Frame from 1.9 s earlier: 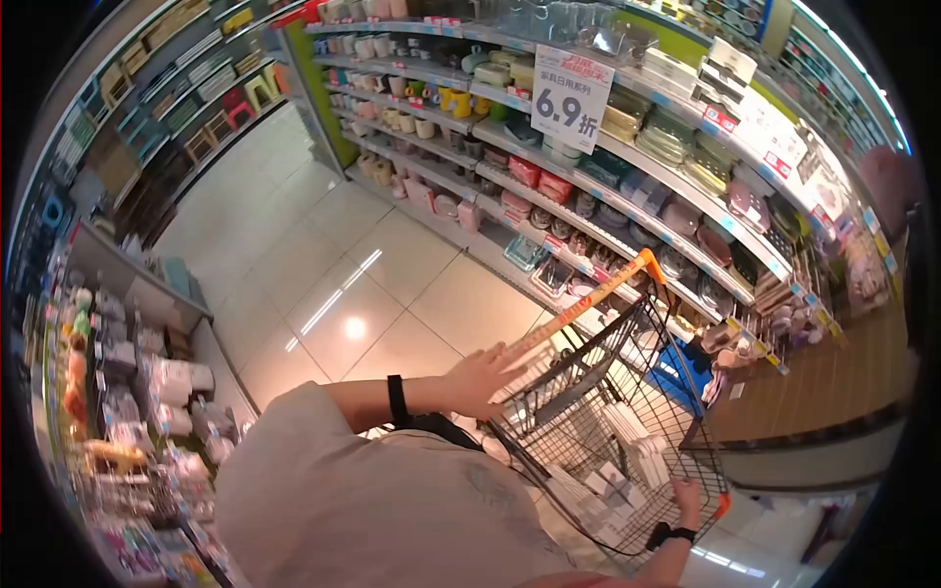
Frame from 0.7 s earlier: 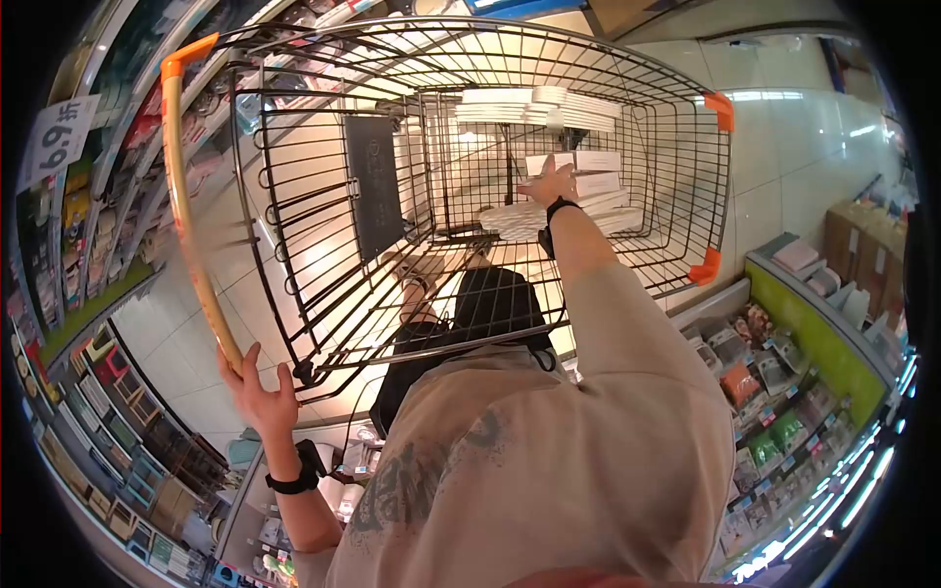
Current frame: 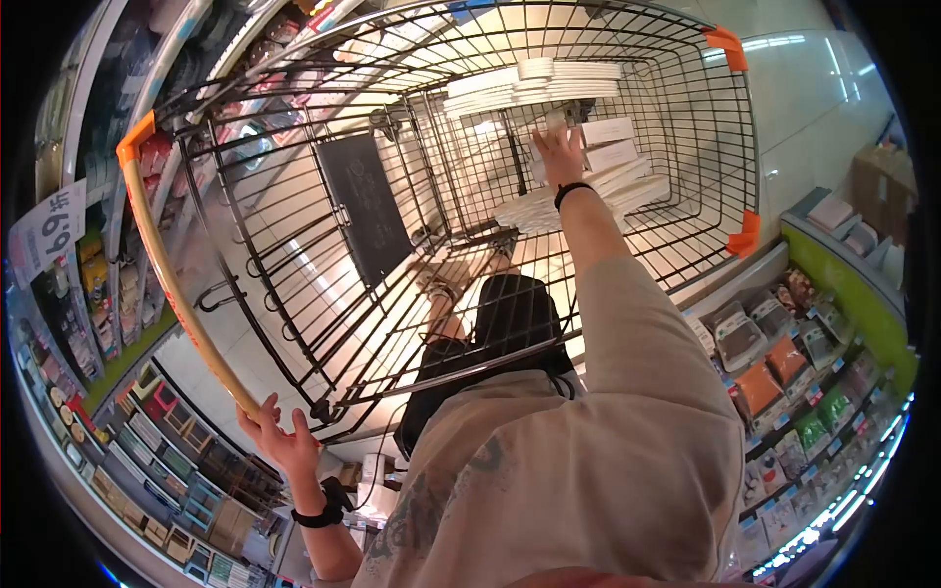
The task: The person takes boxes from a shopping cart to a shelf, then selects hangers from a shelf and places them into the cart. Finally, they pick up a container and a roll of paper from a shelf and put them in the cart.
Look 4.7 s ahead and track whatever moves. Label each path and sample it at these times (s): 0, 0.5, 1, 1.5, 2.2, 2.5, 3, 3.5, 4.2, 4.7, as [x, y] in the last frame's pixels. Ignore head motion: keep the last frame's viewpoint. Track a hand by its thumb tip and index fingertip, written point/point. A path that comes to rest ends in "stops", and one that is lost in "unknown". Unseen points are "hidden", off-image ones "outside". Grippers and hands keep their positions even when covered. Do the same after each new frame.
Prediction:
wire shopping cart with orange handle: [470, 198] [465, 210] [308, 512] outside [326, 418] [339, 302] [418, 212] [550, 144] [618, 24] [618, 24]
white bdo box: [559, 165] [552, 173] [395, 308] outside [166, 491] [164, 494] [174, 482] [164, 482] [72, 429] hidden
white bdo box: [556, 140] [551, 146] [396, 230] [247, 573] [188, 477] [179, 479] [183, 464] [177, 466] [97, 421] hidden
left hand: [292, 413]/[272, 397] [298, 414]/[276, 402] [306, 445]/[253, 427] [248, 552]/[227, 479] [179, 484]/[160, 449] [169, 487]/[153, 452] [175, 466]/[164, 453] [165, 467]/[161, 447] [71, 409]/[66, 381] unknown
right hand: [550, 159]/[536, 130] [544, 177]/[541, 132] [455, 306]/[423, 187] [320, 587]/outside [218, 451]/[164, 402] [250, 414]/[241, 390] [278, 418]/[277, 407] [350, 433]/[344, 419] [123, 438]/[82, 421] unknown

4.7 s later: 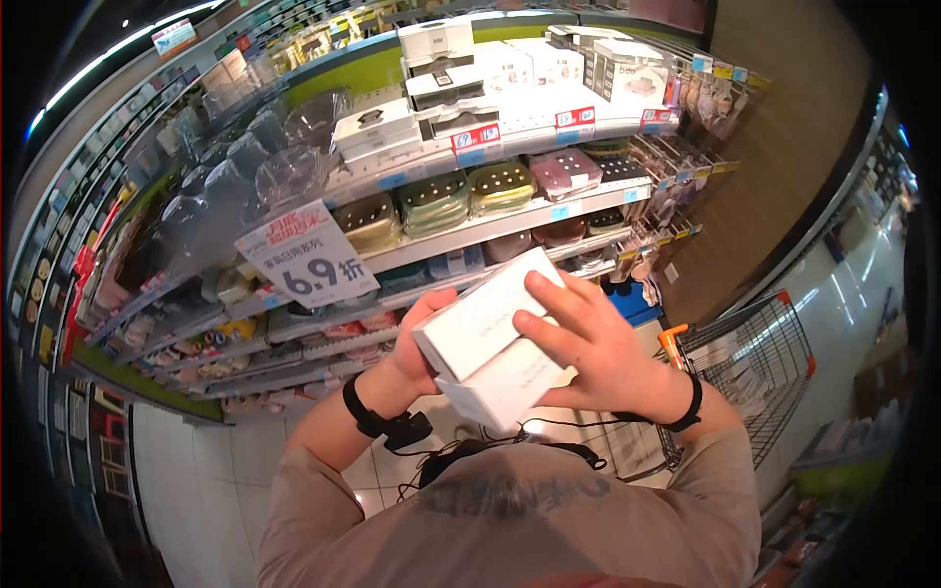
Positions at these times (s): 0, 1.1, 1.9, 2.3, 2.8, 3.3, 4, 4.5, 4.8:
white bdo box: [482, 313] outside [535, 74] [528, 79] [511, 93] [506, 81] stops
white bdo box: [512, 379] [577, 8] [564, 79] [566, 81] [566, 83] [568, 82] [565, 76] stops
left hand: [450, 287]/[512, 290] outside [555, 44]/[557, 62] [539, 52]/[531, 64] [515, 78]/[515, 69] [509, 79]/[514, 60] [519, 69]/[521, 61] stops
right hand: [529, 393]/[518, 322] [596, 25]/outside [588, 77]/[560, 52] [590, 79]/[566, 57] [583, 82]/[563, 61] [584, 75]/[569, 61] [566, 71]/[558, 56] [582, 67]/[570, 54] [575, 61]/[561, 55]

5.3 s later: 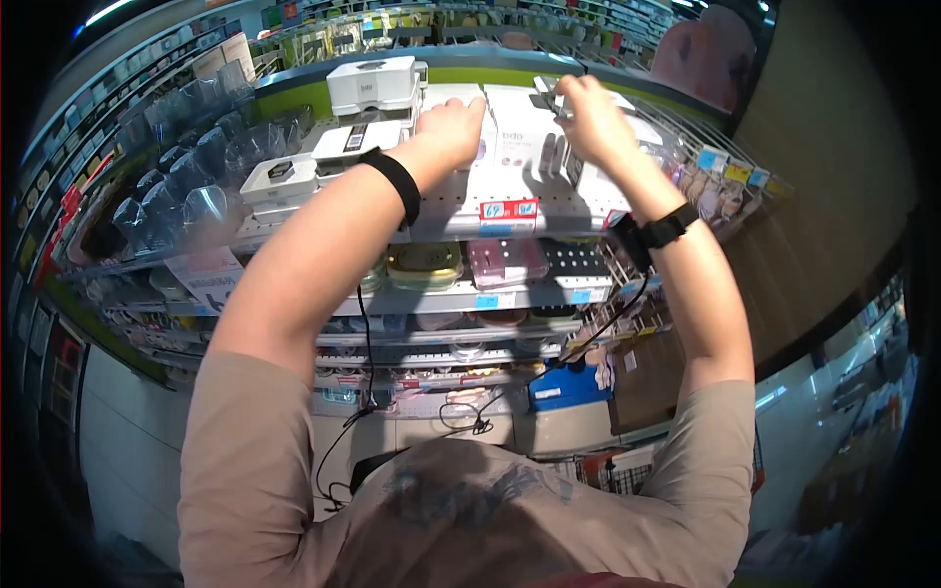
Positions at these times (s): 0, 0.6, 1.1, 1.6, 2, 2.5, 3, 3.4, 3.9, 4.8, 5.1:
wire shopping cart with orange handle: [625, 467] [625, 467] [625, 467] [625, 467] [625, 467] [695, 549] [653, 553] [629, 547] [623, 527] [638, 499] [636, 493]
white bdo box: [459, 140] [481, 140] [481, 140] [481, 140] [481, 140] hidden hidden hidden hidden hidden hidden
left hand: [469, 133]/[469, 114] [282, 228]/[295, 192] [240, 304]/[240, 296] [378, 443]/[373, 432] outside/[630, 575] [607, 579]/[613, 563] [564, 524]/[572, 505] [549, 565]/[557, 530] [530, 553]/[544, 531] outside/[545, 561] outside/[547, 562]
right hand: [564, 118]/[562, 91] [791, 295]/[809, 295] [791, 511]/[800, 517] [778, 522]/[779, 528] [759, 533]/[759, 539] [660, 574]/[660, 585] outside outside [722, 557]/[732, 547] [667, 472]/[681, 485] [662, 471]/[680, 481]

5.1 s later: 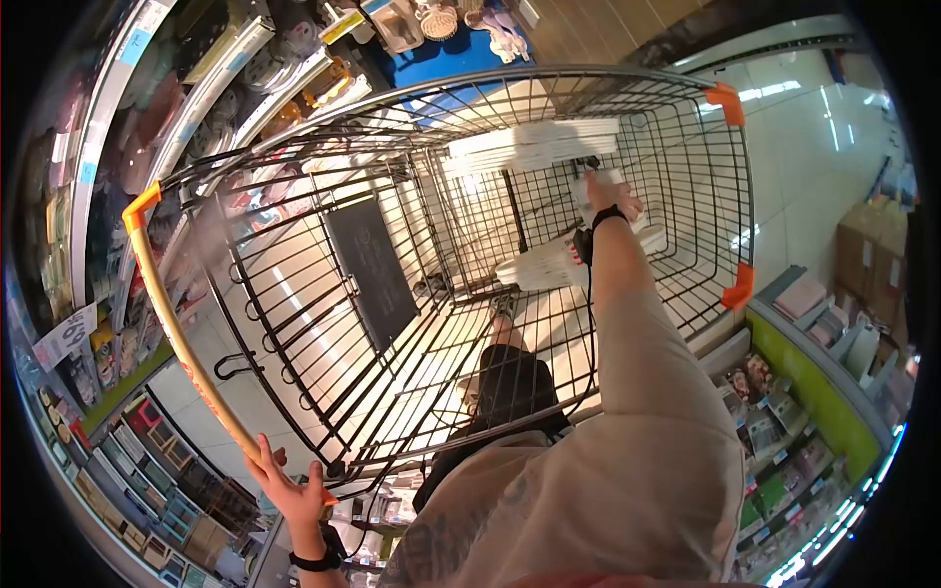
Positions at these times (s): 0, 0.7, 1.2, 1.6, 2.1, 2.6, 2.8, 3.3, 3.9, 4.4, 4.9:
wire shopping cart with orange handle: [470, 250] [447, 252] [466, 233] [522, 195] [566, 136] stops
white bdo box: [595, 206] [607, 207] [618, 203] [627, 370] [202, 576] [139, 568] [119, 544] hidden hidden hidden hidden
white bdo box: [591, 182] [594, 221] [604, 238] [580, 381] [236, 563] hidden hidden hidden hidden hidden hidden
left hand: [309, 465]/[259, 436] [295, 475]/[248, 448] [308, 481]/[283, 460] [371, 499]/[311, 461] [261, 578]/[186, 577] [130, 557]/[111, 528] [110, 537]/[93, 504] unknown
right hand: [586, 173]/[634, 189] [601, 183]/[662, 190] [619, 200]/[678, 201] [638, 412]/[738, 318] outside/[187, 560] unknown

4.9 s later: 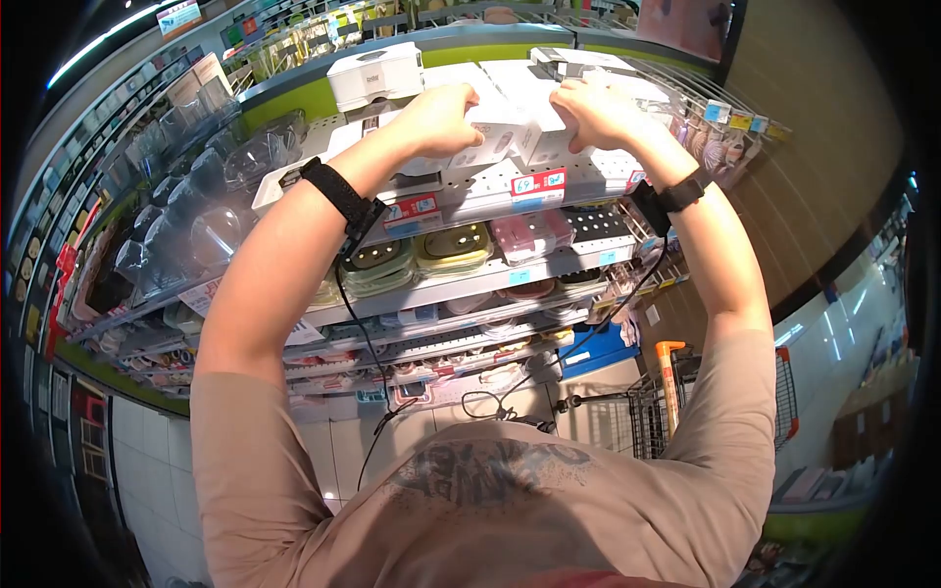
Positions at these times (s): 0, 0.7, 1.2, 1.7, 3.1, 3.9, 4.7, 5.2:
left hand: [476, 138]/[471, 102] [466, 125]/[454, 100] [465, 128]/[461, 100] [458, 135]/[456, 104] [460, 145]/[469, 107] [477, 153]/[485, 99] [337, 442]/[336, 451] [476, 512]/[467, 505]
right hand: [582, 147]/[564, 107] [578, 145]/[561, 111] [574, 139]/[563, 110] [577, 139]/[562, 110] [568, 143]/[543, 105] [576, 151]/[583, 107] [710, 505]/[717, 507] [672, 527]/[668, 533]

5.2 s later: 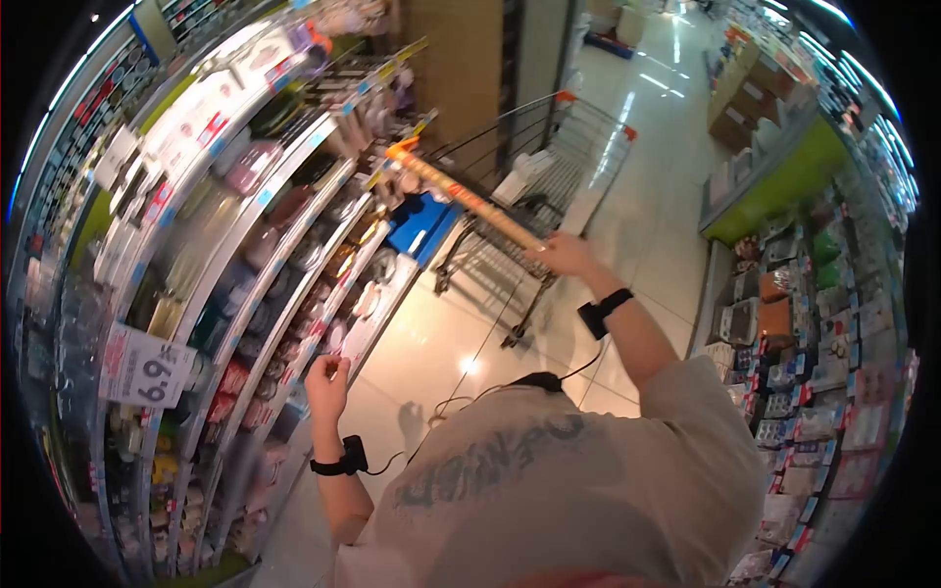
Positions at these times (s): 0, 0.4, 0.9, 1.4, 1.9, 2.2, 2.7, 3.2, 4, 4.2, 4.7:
wire shopping cart with orange handle: [529, 191] [595, 180] [615, 186] [668, 185] [695, 195] [716, 206] [745, 180] [752, 134] [738, 70] stops
left hand: [344, 361]/[338, 363] [467, 302]/[447, 268] [468, 262]/[474, 200] [552, 276]/[544, 261] [587, 275]/[581, 255] [607, 256]/[594, 245] [647, 211]/[635, 206] [673, 177]/[663, 175] [684, 116]/[676, 114] [686, 108]/[679, 107] [692, 93]/[687, 93]
right hand: [528, 247]/[548, 262] [553, 266]/[566, 269] [632, 288]/[645, 289] [694, 293]/[704, 303] [681, 313]/[698, 322] [693, 309]/[706, 315] [722, 267]/[732, 270] [736, 230]/[742, 235] [734, 165]/[742, 172] [737, 153]/[742, 159] [737, 127]/[741, 132]

